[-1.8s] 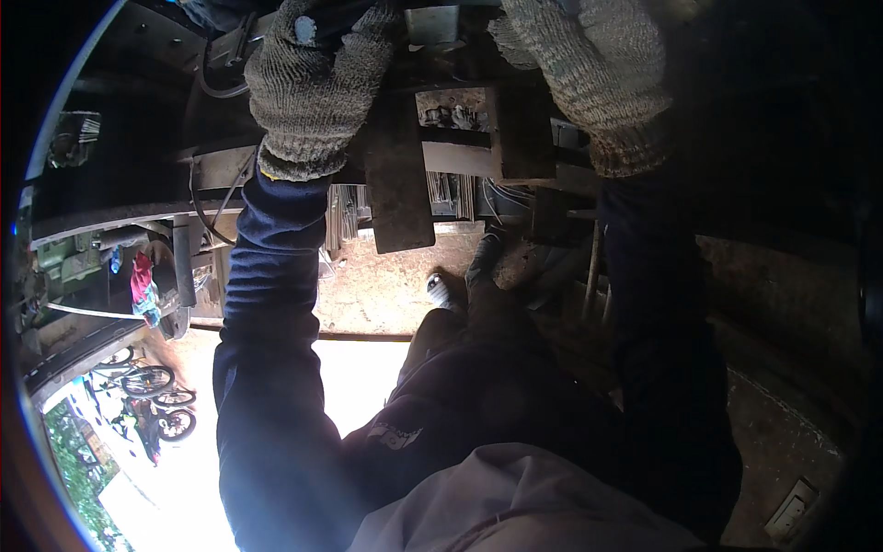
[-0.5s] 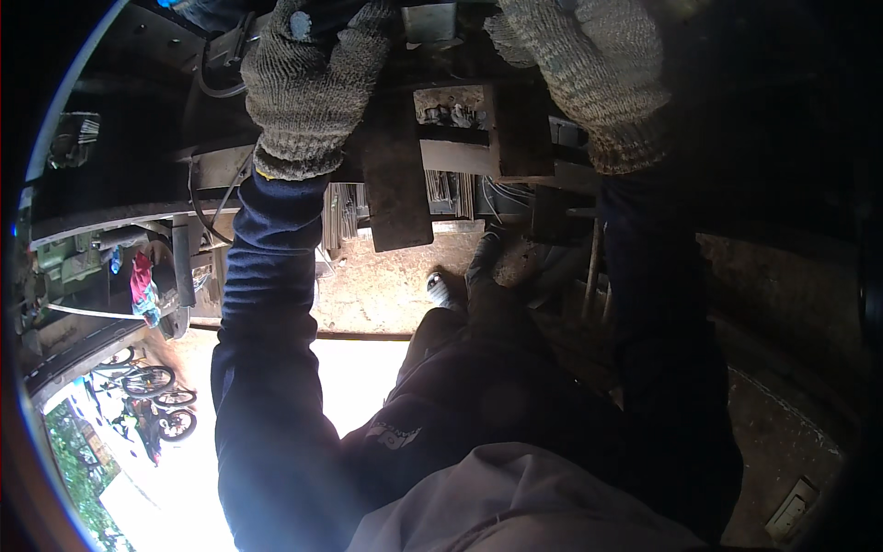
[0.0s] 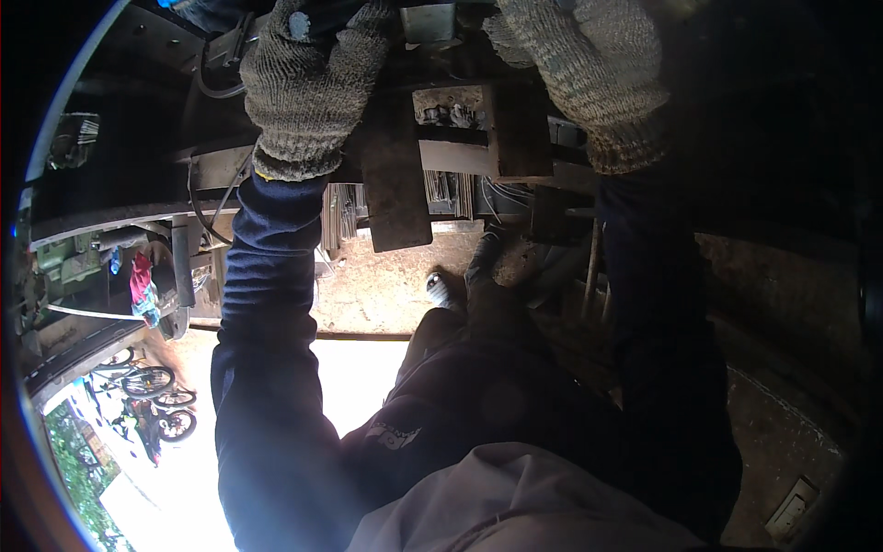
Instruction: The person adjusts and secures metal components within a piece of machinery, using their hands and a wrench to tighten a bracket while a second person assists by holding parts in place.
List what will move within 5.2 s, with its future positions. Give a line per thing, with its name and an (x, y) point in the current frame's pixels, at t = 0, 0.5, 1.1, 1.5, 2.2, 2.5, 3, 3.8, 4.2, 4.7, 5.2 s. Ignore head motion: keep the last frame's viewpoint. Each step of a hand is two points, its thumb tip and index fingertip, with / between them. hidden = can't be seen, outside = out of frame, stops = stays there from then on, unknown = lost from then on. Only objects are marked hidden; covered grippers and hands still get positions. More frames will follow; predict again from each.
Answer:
left hand: (367, 22)/(338, 1) (361, 22)/outside (356, 21)/outside (368, 20)/outside (372, 20)/outside (375, 17)/outside (353, 23)/(338, 0) (369, 19)/outside (384, 17)/outside (402, 25)/outside (405, 20)/outside
right hand: outside outside outside outside outside (503, 1)/outside outside outside (503, 3)/outside (514, 11)/outside (517, 13)/outside

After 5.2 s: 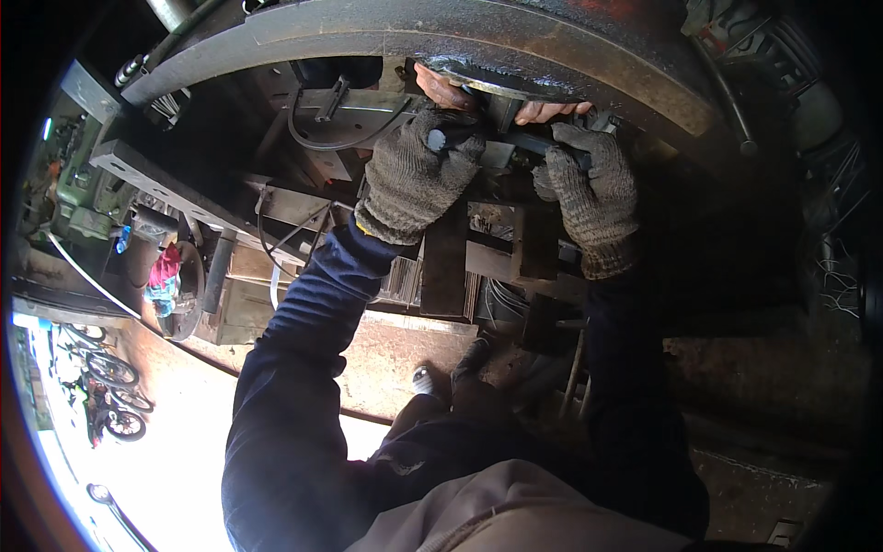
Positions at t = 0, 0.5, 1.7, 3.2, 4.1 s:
left hand: (483, 149)/(464, 111) (479, 149)/(462, 112) (476, 146)/(462, 122) (466, 140)/(452, 118) (470, 142)/(459, 117)

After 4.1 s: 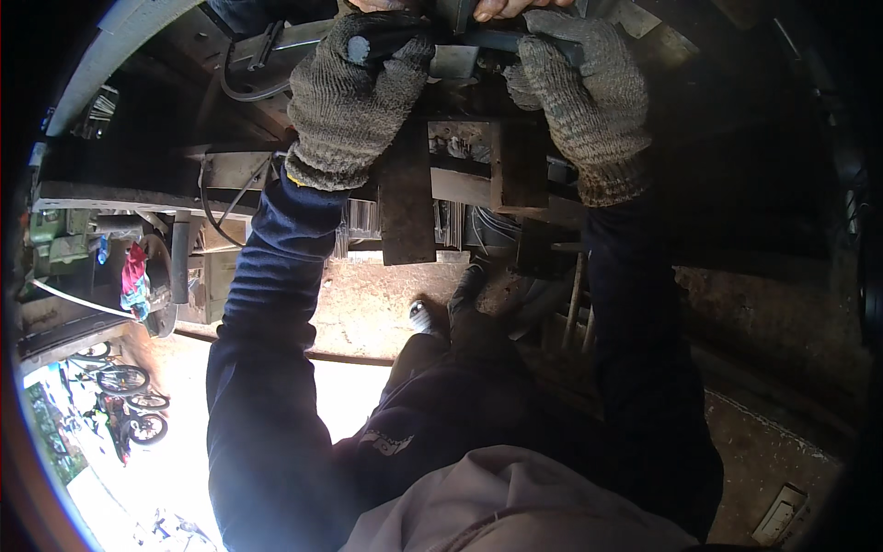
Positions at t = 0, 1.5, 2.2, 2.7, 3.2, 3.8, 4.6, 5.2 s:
left hand: (418, 50)/(399, 25) (417, 49)/(397, 23) (408, 52)/(391, 24) (407, 51)/(379, 27) (412, 53)/(383, 25) stops
right hand: (527, 54)/(535, 20) (516, 41)/(523, 24) (517, 38)/(524, 22) (526, 42)/(533, 27) (528, 40)/(534, 23) (523, 46)/(529, 23) (524, 51)/(532, 23) (521, 43)/(531, 21)

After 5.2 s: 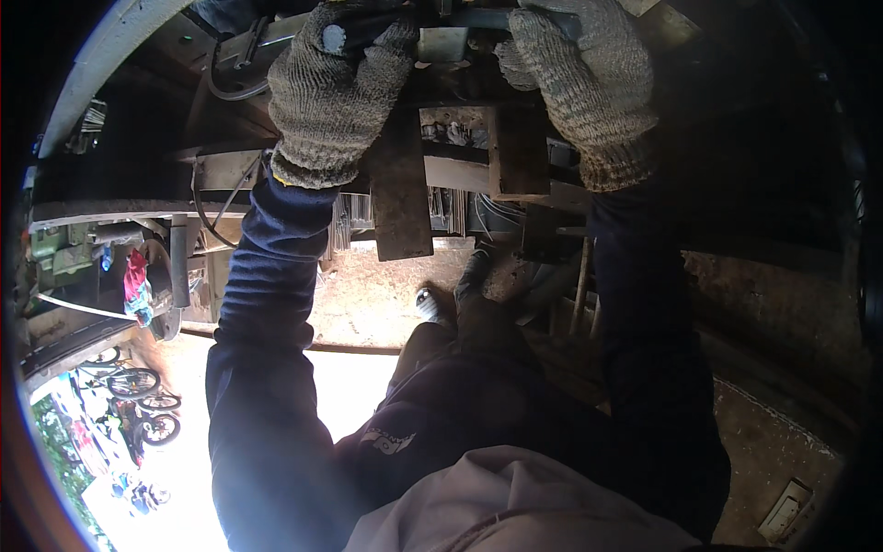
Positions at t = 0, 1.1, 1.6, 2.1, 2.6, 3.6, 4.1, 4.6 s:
left hand: (394, 37)/(368, 8) (393, 35)/(359, 10) (395, 37)/(364, 11) (402, 36)/(382, 9) (395, 37)/(356, 10) (406, 34)/(386, 8) (405, 32)/(375, 6) (402, 32)/(372, 6)
right hand: (511, 21)/outside (528, 2)/outside outside outside outside outside outside outside

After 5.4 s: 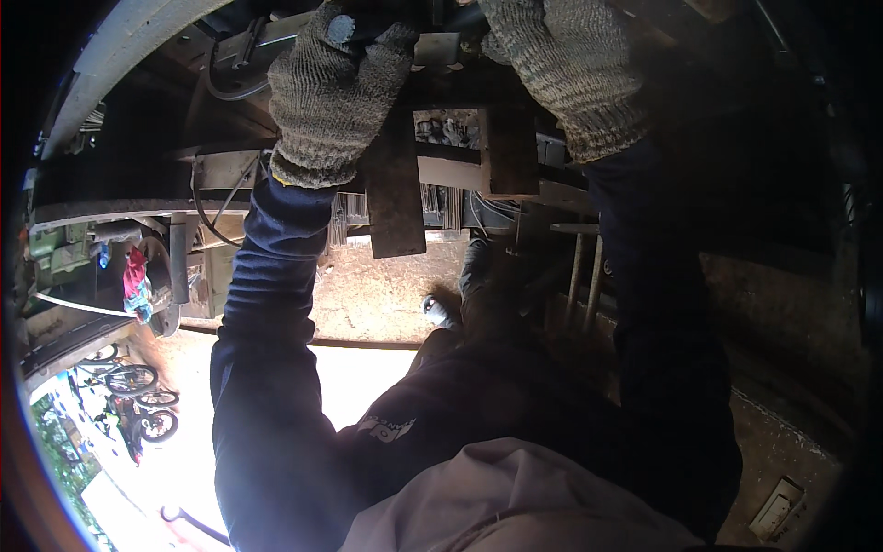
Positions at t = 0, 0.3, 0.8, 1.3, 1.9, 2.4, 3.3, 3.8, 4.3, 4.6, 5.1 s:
left hand: (402, 34)/(382, 7) (399, 37)/(376, 10) (407, 35)/(377, 8) (405, 35)/(385, 7) (406, 32)/(385, 1) (400, 34)/(385, 18) (410, 32)/(383, 20) (382, 21)/(358, 21) (383, 24)/outside (420, 4)/outside (297, 118)/(269, 90)
right hand: (478, 1)/outside (480, 6)/outside outside outside outside outside outside outside outside (469, 2)/outside (507, 27)/outside

